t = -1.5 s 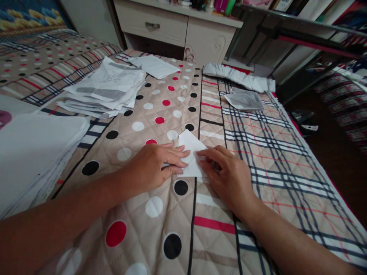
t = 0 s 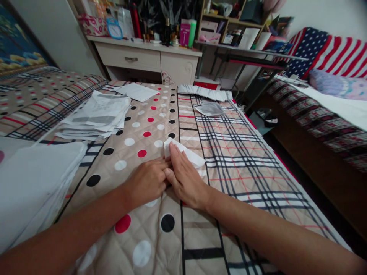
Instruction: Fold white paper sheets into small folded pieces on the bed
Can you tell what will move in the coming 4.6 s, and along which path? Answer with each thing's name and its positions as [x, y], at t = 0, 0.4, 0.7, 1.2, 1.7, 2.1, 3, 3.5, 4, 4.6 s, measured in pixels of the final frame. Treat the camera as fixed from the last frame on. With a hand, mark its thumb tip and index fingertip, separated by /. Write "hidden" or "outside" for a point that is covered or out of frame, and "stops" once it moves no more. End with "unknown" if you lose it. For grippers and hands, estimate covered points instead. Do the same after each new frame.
folded white paper with pointed tip: [185, 156] [182, 158] [182, 157] [181, 157] [180, 156] [180, 156] [173, 156] [173, 156] [176, 158] [175, 158]
left hand: [170, 175]/[177, 172] [173, 174]/[182, 167] [173, 177]/[181, 168] [166, 196]/[174, 179] [170, 162]/[173, 162] [162, 146]/[168, 141] [166, 158]/[164, 151] [173, 170]/[177, 171] [175, 160]/[173, 144] [172, 158]/[171, 146]
right hand: [164, 174]/[167, 146] [187, 194]/[191, 158] [170, 207]/[178, 162] [166, 211]/[172, 166] [180, 202]/[173, 169] [180, 188]/[173, 169] [180, 171]/[177, 173] [183, 159]/[181, 161] [177, 158]/[179, 144] [179, 153]/[179, 145]

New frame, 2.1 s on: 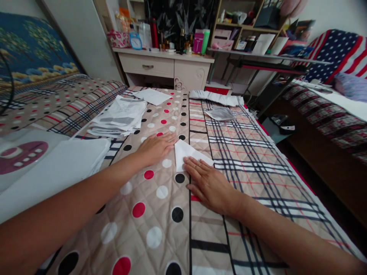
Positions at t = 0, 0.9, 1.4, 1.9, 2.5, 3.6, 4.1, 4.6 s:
left hand: [173, 147]/[179, 142] [177, 158]/[176, 151] [183, 169]/[186, 171] [185, 161]/[184, 145] [182, 158]/[182, 147] [179, 152]/[179, 157] [178, 152]/[179, 147] [180, 152]/[179, 151]
right hand: [189, 186]/[183, 168] [190, 171]/[186, 172] [192, 159]/[191, 162] [187, 159]/[189, 146] [189, 154]/[190, 147] [193, 154]/[190, 157] [192, 152]/[190, 147] [191, 154]/[191, 149]

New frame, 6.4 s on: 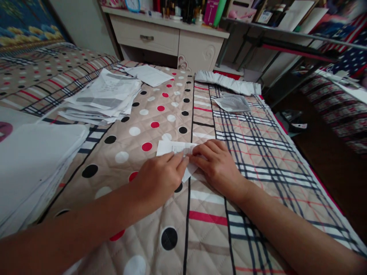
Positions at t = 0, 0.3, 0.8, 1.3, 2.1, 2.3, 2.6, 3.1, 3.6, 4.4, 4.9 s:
folded white paper with pointed tip: [183, 155] [186, 156] [186, 155] [184, 155] [186, 133] [186, 147] [186, 162] [197, 140] [205, 138] [193, 140] [186, 137]
left hand: [177, 167]/[186, 161] [176, 171]/[186, 164] [179, 170]/[186, 163] [181, 172]/[187, 164] [186, 134]/[179, 121] [189, 144]/[185, 133] [189, 158]/[187, 143] [185, 150]/[180, 131] [194, 148]/[187, 140] [186, 149]/[179, 140] [174, 142]/[169, 135]
right hand: [195, 161]/[188, 160] [206, 161]/[200, 153] [211, 154]/[202, 152] [196, 154]/[198, 142] [188, 148]/[189, 147] [187, 148]/[187, 145] [194, 142]/[196, 143] [213, 133]/[214, 134] [200, 140]/[204, 132] [219, 128]/[214, 135] [214, 132]/[216, 122]

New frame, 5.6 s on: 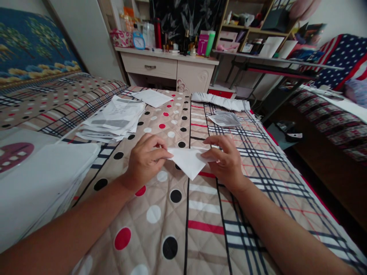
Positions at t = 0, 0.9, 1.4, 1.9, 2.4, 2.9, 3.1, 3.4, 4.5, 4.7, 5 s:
folded white paper with pointed tip: [190, 160] [183, 175] [184, 177] [183, 181] [184, 183] [184, 184] [184, 185] [184, 184] [184, 167] stops
left hand: [165, 152]/[171, 158] [163, 178]/[169, 176] [176, 171]/[179, 161] [168, 168]/[171, 171] [174, 168]/[174, 172] [175, 171]/[172, 176] [175, 173]/[170, 177] [172, 179]/[170, 179] [178, 163]/[173, 160] [180, 165]/[180, 159] [184, 161]/[187, 158]
right hand: [210, 154]/[205, 159] [193, 175]/[194, 161] [192, 172]/[194, 165] [192, 172]/[190, 175] [197, 170]/[189, 177] [196, 174]/[189, 178] [194, 177]/[189, 179] [195, 182]/[190, 181] [193, 166]/[198, 160] [192, 167]/[198, 161] [191, 170]/[198, 154]

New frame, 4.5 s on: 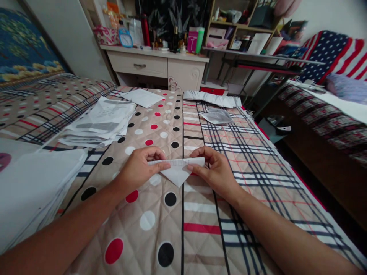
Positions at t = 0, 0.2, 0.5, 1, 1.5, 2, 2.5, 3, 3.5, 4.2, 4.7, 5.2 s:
folded white paper with pointed tip: [178, 168] [178, 169] [180, 168] [180, 166] [180, 172] [179, 173] [178, 174] [177, 175] [177, 172] [175, 155] [176, 153] [177, 160]
left hand: [171, 164]/[166, 162] [173, 166]/[173, 160] [177, 162]/[180, 158] [176, 158]/[180, 156] [179, 161]/[181, 161] [178, 162]/[180, 162] [177, 162]/[179, 163] [178, 164]/[179, 164] [178, 164]/[173, 162] [166, 151]/[166, 148] [166, 149]/[167, 147] [161, 145]/[167, 148]
right hand: [187, 166]/[192, 160] [185, 167]/[191, 161] [184, 171]/[190, 154] [189, 162]/[191, 156] [194, 161]/[191, 160] [194, 163]/[190, 160] [193, 162]/[193, 154] [193, 160]/[194, 162] [191, 165]/[191, 168] [201, 162]/[195, 160] [201, 160]/[195, 158] [197, 157]/[195, 159]

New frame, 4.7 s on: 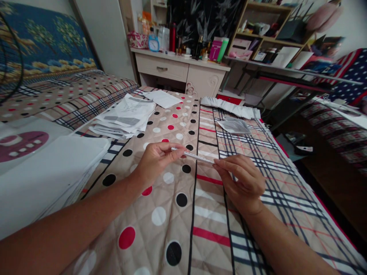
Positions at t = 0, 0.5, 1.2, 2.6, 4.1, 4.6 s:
folded white paper with pointed tip: [194, 156] [194, 163] [194, 172] [193, 182] [204, 142] [200, 138]
left hand: [186, 151]/[186, 149] [181, 146]/[185, 150] [179, 162]/[179, 161] [168, 186]/[183, 177] [202, 145]/[196, 148] [201, 146]/[194, 147]
right hand: [217, 167]/[214, 164] [214, 163]/[212, 165] [207, 163]/[207, 167] [211, 190]/[201, 171] [214, 146]/[218, 150] [210, 145]/[209, 153]

